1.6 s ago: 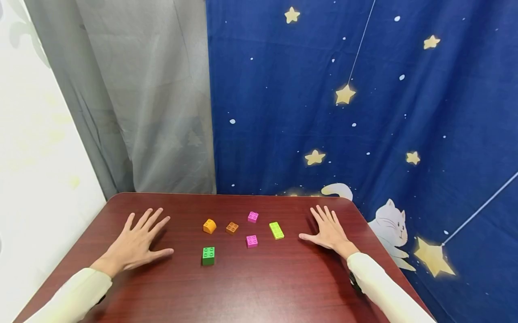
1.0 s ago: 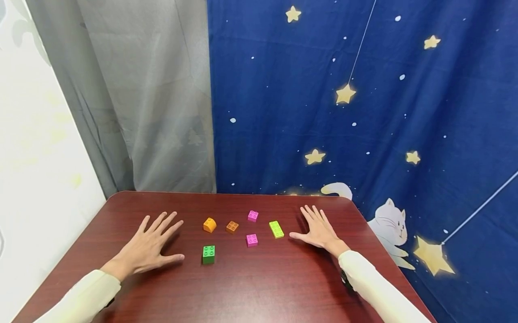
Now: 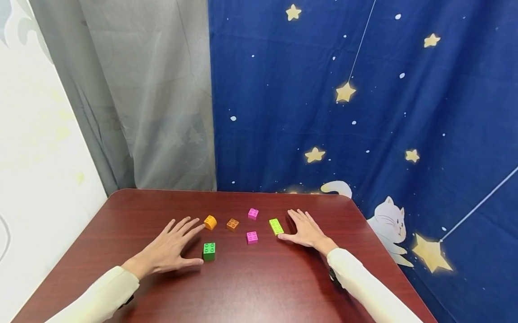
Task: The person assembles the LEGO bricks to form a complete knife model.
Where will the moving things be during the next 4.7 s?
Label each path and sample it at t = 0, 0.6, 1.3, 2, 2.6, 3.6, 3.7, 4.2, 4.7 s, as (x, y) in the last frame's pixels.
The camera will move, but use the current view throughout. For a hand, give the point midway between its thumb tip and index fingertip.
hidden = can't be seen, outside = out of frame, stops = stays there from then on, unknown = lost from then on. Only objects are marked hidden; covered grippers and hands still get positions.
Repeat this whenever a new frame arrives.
long lime green brick: (276, 227) (276, 227) (276, 226) (278, 226) (277, 226) (248, 231) (244, 232) (224, 237) (214, 240)
left hand: (198, 244) (205, 248) stops
right hand: (280, 224) (272, 227) (270, 227) (272, 227) (269, 227) (241, 233) (237, 234) (216, 239) (206, 242)

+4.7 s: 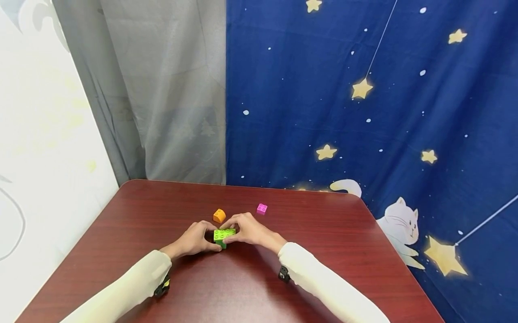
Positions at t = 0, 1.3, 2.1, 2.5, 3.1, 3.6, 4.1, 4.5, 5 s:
pink square brick: (262, 234) (262, 234) (262, 234) (262, 234) (262, 234) (262, 234) (262, 234) (260, 232) (250, 225)
right hand: (216, 236) (212, 238) (214, 238) (216, 236) (241, 230) (254, 231) (254, 234) (252, 234) (242, 227)

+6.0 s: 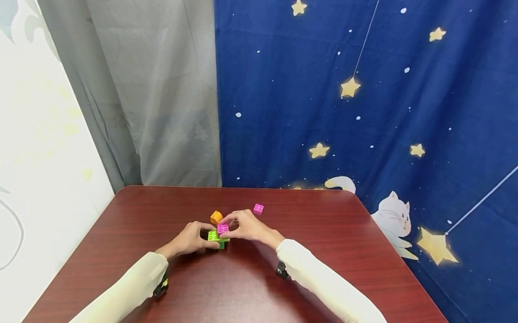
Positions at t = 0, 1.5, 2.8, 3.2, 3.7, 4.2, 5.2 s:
right hand: (215, 232) (212, 236) (232, 220) (231, 219) (231, 222) (232, 223) (226, 224)

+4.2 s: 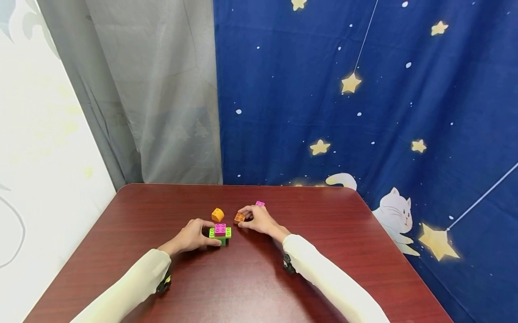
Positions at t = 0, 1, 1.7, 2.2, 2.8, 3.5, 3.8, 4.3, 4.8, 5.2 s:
flat brown-orange square brick: (240, 218) (233, 217) (220, 223) stops
right hand: (233, 220) (227, 221) (214, 225) (211, 227) (212, 228) (212, 230) (211, 230) (215, 228) (235, 214) (251, 207)

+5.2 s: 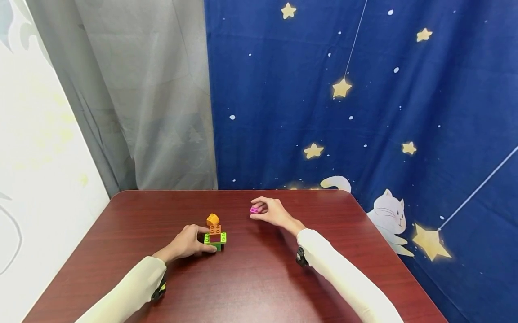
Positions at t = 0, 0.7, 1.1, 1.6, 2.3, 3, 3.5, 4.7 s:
pink square brick: (254, 211) (254, 211) (255, 210) (253, 212) (254, 215) (245, 216) (234, 219) (215, 227)
right hand: (246, 210) (252, 208) (248, 209) (245, 212) (245, 216) (236, 217) (225, 221) (205, 229)

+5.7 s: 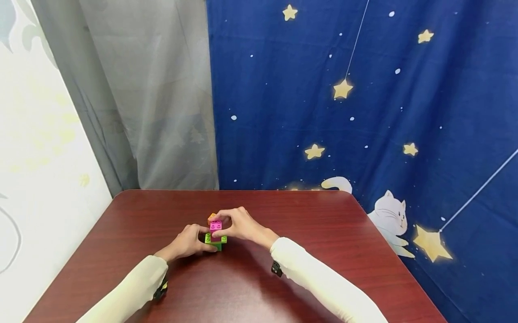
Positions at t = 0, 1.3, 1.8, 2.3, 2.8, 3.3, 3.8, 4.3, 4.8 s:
rounded yellow-orange brick: (213, 218) (213, 218) (213, 218) (218, 219) (228, 220) (233, 224) (237, 231) (237, 234) (235, 223)
right hand: (206, 230) (217, 219) (210, 219) (212, 220) (221, 221) (227, 224) (231, 231) (231, 234) (229, 223)

